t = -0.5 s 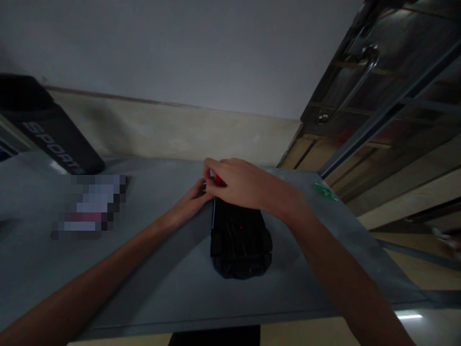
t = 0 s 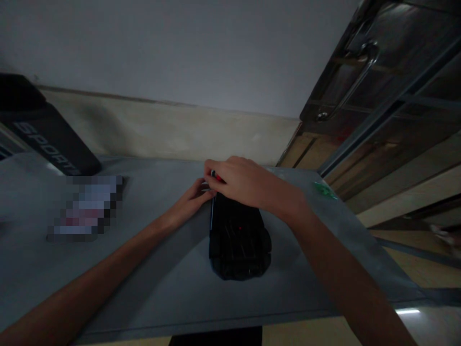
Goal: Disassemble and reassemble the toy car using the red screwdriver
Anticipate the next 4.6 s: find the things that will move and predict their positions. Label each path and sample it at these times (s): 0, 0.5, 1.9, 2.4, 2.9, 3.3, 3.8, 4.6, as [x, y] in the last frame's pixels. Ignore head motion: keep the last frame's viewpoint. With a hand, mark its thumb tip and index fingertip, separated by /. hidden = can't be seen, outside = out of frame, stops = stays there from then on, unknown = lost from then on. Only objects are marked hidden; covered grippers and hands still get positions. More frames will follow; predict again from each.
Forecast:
red screwdriver: [218, 178] [219, 182] [216, 181] [219, 174] [255, 190] [264, 199] hidden hidden
black toy car chassis: hidden hidden [239, 233] [238, 234] [237, 220] stops
right hand: [209, 179]/[207, 184] [212, 187]/[204, 188] [211, 183]/[203, 184] [214, 183]/[211, 183] [258, 189]/[257, 192] [254, 179]/[249, 181] [241, 154]/[230, 164] [242, 155]/[233, 158]

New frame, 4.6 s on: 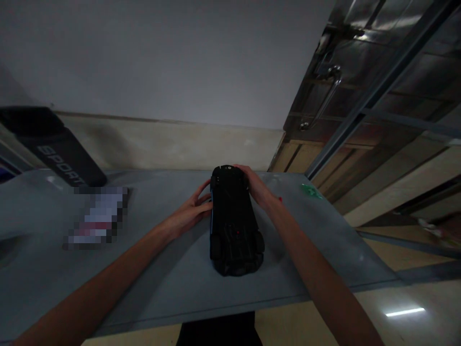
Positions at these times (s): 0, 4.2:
black toy car chassis: [235, 220] [274, 216]
right hand: [235, 164]/[228, 166] [275, 201]/[267, 195]

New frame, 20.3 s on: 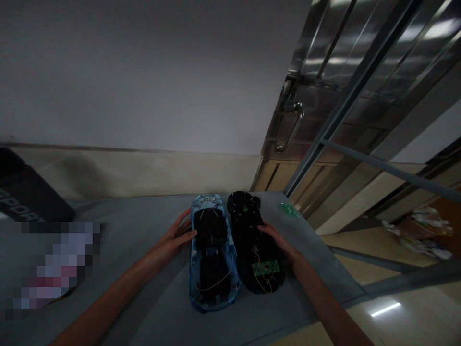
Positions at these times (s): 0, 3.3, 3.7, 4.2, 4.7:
black toy car chassis: [254, 242] [256, 243] [256, 243] [260, 241] [282, 246]
right hand: [255, 225]/[253, 224] [255, 226]/[254, 226] [255, 227]/[253, 225] [260, 225]/[259, 227] [283, 225]/[267, 230]

